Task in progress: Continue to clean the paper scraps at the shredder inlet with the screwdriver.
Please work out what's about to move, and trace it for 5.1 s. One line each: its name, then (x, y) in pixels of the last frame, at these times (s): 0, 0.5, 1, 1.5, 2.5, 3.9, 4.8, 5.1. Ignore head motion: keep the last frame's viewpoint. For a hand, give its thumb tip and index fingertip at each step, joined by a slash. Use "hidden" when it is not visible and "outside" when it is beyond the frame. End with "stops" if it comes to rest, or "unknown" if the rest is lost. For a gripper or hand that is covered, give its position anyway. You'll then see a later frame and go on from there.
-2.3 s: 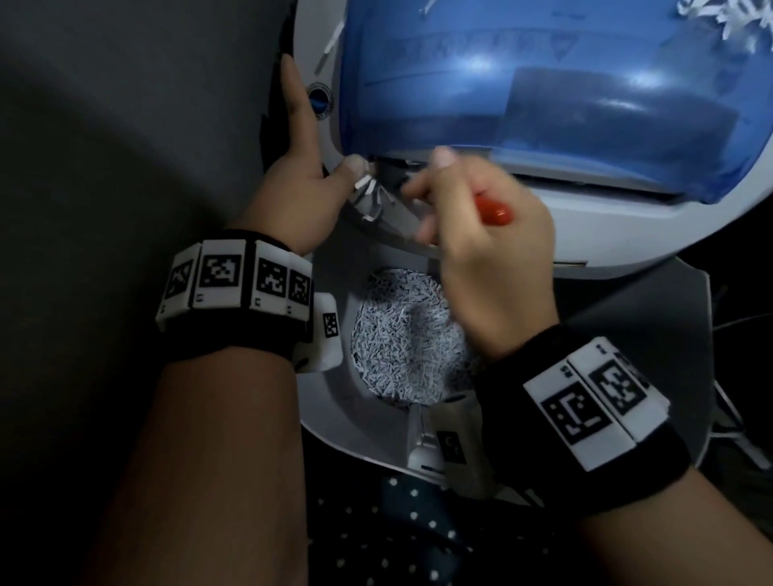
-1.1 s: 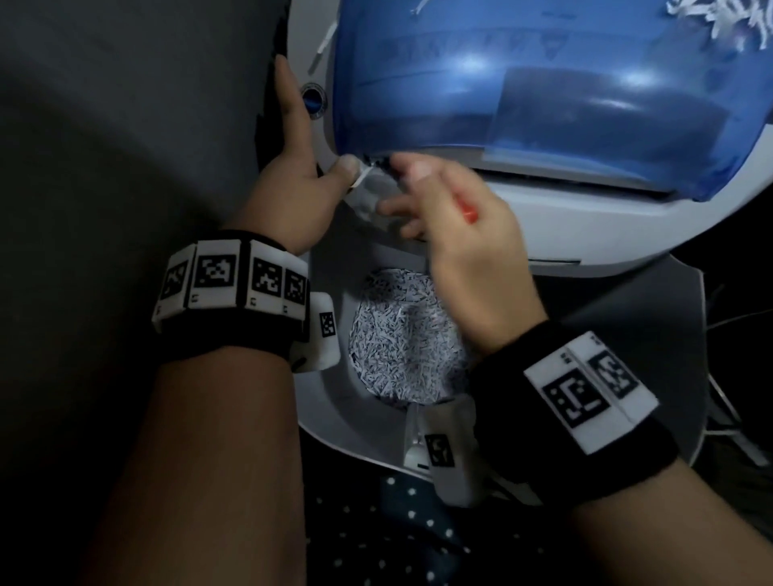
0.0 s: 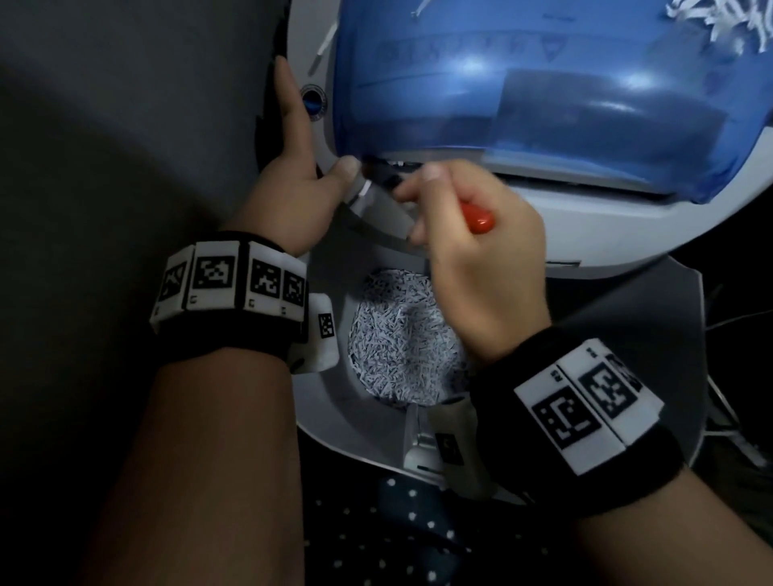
red-handled screwdriver: (472, 217) (416, 209) (482, 182) (454, 214) (482, 207) (551, 202) (448, 207) (479, 201)
right hand: (429, 163)/(406, 206) (383, 189)/(372, 179) (486, 147)/(451, 170) (411, 162)/(388, 203) (450, 166)/(422, 177) (497, 164)/(462, 171) (413, 169)/(396, 173) (435, 157)/(415, 176)

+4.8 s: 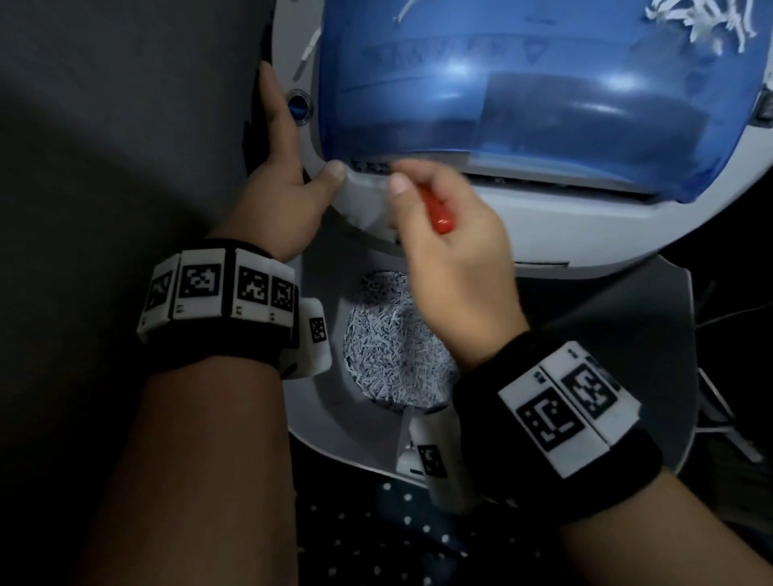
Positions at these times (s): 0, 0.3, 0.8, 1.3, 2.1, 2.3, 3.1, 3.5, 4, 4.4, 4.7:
red-handled screwdriver: (435, 210) (465, 203) (477, 206) (521, 195) (494, 211) (485, 204) (484, 207) (470, 211) (443, 194) (458, 187) (473, 202)
right hand: (399, 173)/(383, 177) (420, 161)/(401, 180) (419, 153)/(389, 184) (467, 135)/(428, 172) (421, 179)/(391, 186) (444, 164)/(416, 177) (455, 155)/(424, 186) (436, 154)/(410, 191) (446, 158)/(418, 177) (476, 137)/(433, 178) (440, 153)/(411, 195)

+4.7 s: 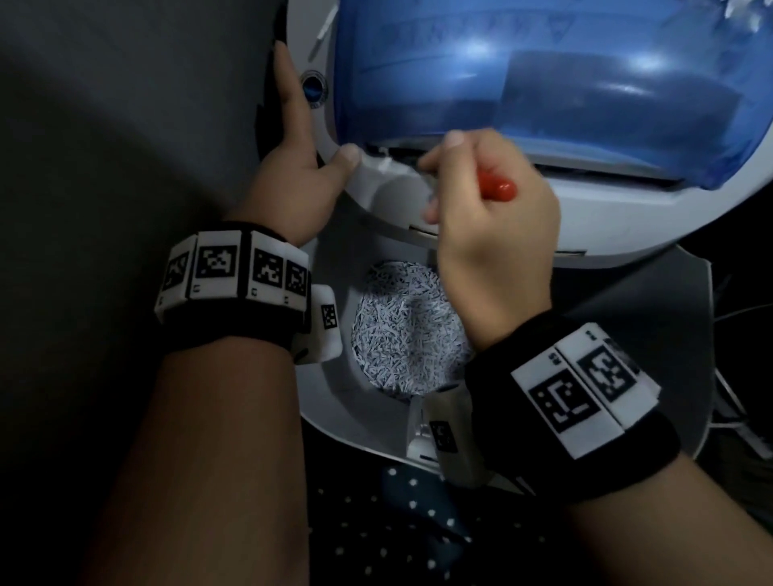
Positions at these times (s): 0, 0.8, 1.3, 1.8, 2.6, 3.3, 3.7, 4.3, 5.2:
red-handled screwdriver: (490, 186) (442, 195) (489, 179) (533, 182) (496, 186) (490, 179) (514, 177) (468, 201) (471, 186)
right hand: (458, 135)/(427, 179) (406, 165)/(394, 161) (503, 134)/(467, 165) (479, 126)/(448, 162) (455, 141)/(438, 193) (450, 157)/(426, 146) (474, 159)/(449, 161) (422, 166)/(396, 158) (441, 171)/(421, 165)

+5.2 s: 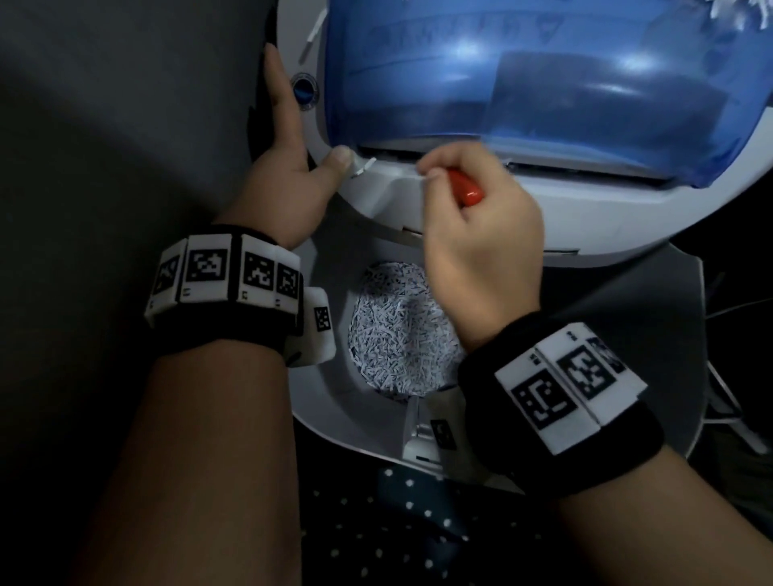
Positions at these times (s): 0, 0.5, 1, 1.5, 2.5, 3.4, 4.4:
red-handled screwdriver: (463, 187) (490, 192) (514, 189) (532, 190) (605, 202) (564, 190) (504, 201)
left hand: (338, 144)/(259, 52) (338, 141)/(258, 51) (335, 141)/(257, 50) (335, 140)/(255, 50) (376, 187)/(271, 86) (360, 189)/(273, 90) (365, 188)/(273, 90)
right hand: (433, 172)/(412, 166) (467, 157)/(435, 167) (484, 154)/(453, 168) (485, 132)/(446, 171) (561, 163)/(543, 176) (529, 153)/(514, 165) (463, 162)/(442, 178)

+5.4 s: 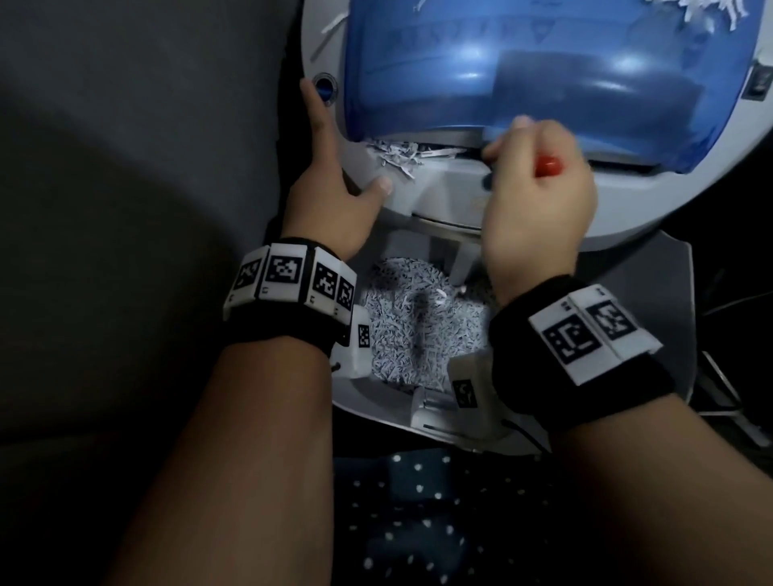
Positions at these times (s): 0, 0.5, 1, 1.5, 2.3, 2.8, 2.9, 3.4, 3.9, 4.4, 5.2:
red-handled screwdriver: (545, 166) (475, 182) (556, 182) (496, 186) (762, 179) (622, 197) (636, 193) (475, 205) (556, 176) (454, 199) (470, 183)
left hand: (377, 175)/(293, 82) (375, 176)/(295, 80) (375, 179)/(294, 79) (394, 191)/(294, 84) (400, 195)/(295, 85) (403, 197)/(292, 86) (404, 200)/(295, 92) (412, 207)/(302, 100) (391, 211)/(299, 101) (395, 218)/(302, 103) (404, 217)/(302, 100)
right hand: (515, 123)/(482, 160) (444, 143)/(432, 166) (542, 134)/(513, 173) (469, 151)/(453, 165) (740, 130)/(665, 166) (604, 140)/(552, 179) (626, 142)/(571, 173) (443, 171)/(426, 181) (515, 135)/(484, 163) (425, 152)/(409, 187) (441, 141)/(430, 183)

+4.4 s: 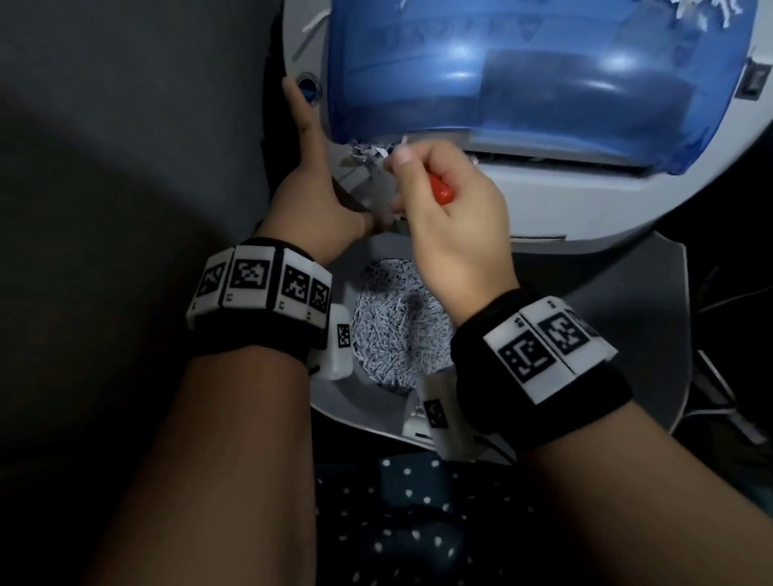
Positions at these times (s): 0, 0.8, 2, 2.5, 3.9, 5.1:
red-handled screwdriver: (438, 188) (455, 172) (485, 174) (516, 169) (631, 163) (444, 188)
left hand: (380, 211)/(279, 89) (389, 210)/(279, 85) (384, 195)/(276, 84) (386, 192)/(278, 82) (378, 196)/(275, 83) (387, 192)/(278, 82)
right hand: (407, 139)/(390, 177) (423, 126)/(413, 173) (460, 141)/(442, 157) (493, 132)/(469, 152) (627, 116)/(581, 168) (415, 161)/(404, 172)

